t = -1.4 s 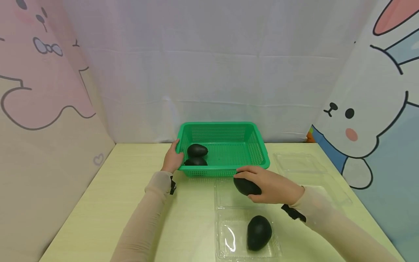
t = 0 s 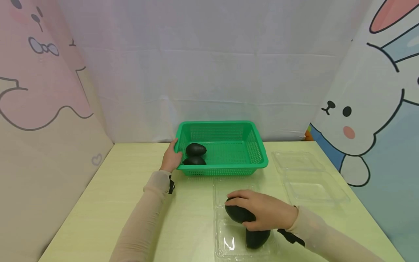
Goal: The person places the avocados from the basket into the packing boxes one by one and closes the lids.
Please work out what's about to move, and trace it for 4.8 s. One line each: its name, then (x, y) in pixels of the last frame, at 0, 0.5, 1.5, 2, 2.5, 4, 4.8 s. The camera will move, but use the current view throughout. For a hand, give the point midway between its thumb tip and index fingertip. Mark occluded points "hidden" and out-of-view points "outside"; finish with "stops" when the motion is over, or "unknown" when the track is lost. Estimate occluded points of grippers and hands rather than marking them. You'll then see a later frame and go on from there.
dark avocado: (240, 212) (238, 222) (236, 234) (237, 238) (240, 240) (244, 240) (244, 240)
clear plastic clamshell box: (241, 224) (241, 224) (241, 224) (241, 224) (241, 224) (241, 224) (247, 216)
left hand: (177, 144) (177, 144) (177, 144) (177, 145) (177, 144) (195, 173) (216, 190)
right hand: (232, 214) (231, 224) (229, 238) (230, 240) (231, 240) (271, 186) (260, 193)

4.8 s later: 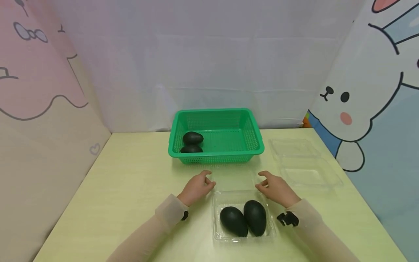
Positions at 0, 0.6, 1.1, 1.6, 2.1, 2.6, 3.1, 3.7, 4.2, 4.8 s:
clear plastic clamshell box: (240, 202) (240, 203) (242, 206) (240, 202) (240, 202) (242, 207) (238, 193) (236, 185) stops
left hand: (212, 178) (212, 177) (214, 179) (213, 176) (211, 170) (214, 197) (213, 207) (210, 196) (210, 200) (210, 201)
right hand: (256, 180) (257, 180) (261, 187) (262, 180) (263, 176) (273, 189) (263, 192) (259, 188) stops

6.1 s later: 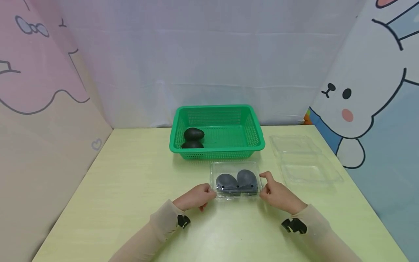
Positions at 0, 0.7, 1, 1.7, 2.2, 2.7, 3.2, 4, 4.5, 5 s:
clear plastic clamshell box: (304, 159) (304, 159) (304, 159) (304, 159) (304, 159) (304, 159) (304, 159) (300, 163) (295, 170) (293, 174)
left hand: (211, 197) (211, 197) (211, 195) (192, 152) (175, 134) (173, 130) stops
right hand: (260, 184) (260, 184) (260, 184) (259, 183) (260, 184) (259, 183) (266, 179) (331, 177) (326, 184) (325, 190)

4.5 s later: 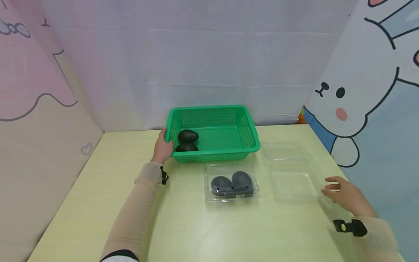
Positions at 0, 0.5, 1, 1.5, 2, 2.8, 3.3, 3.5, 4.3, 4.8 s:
right hand: (322, 184) (321, 190) (319, 176) (291, 161) (269, 148) (243, 134) unknown

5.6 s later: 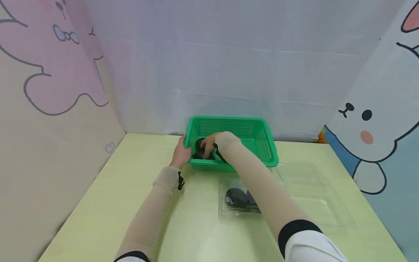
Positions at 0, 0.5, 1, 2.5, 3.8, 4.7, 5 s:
dark avocado: (202, 156) (203, 156) (203, 156) (218, 149) (240, 139) (269, 144) (277, 148)
right hand: (200, 151) (200, 153) (201, 153) (210, 145) (237, 136) (265, 142) (273, 146)

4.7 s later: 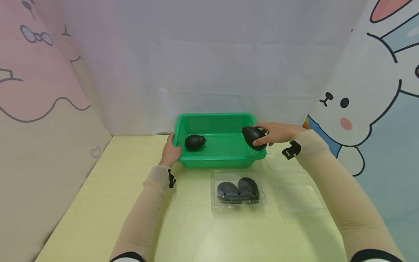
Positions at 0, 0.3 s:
right hand: (251, 136) (259, 139)

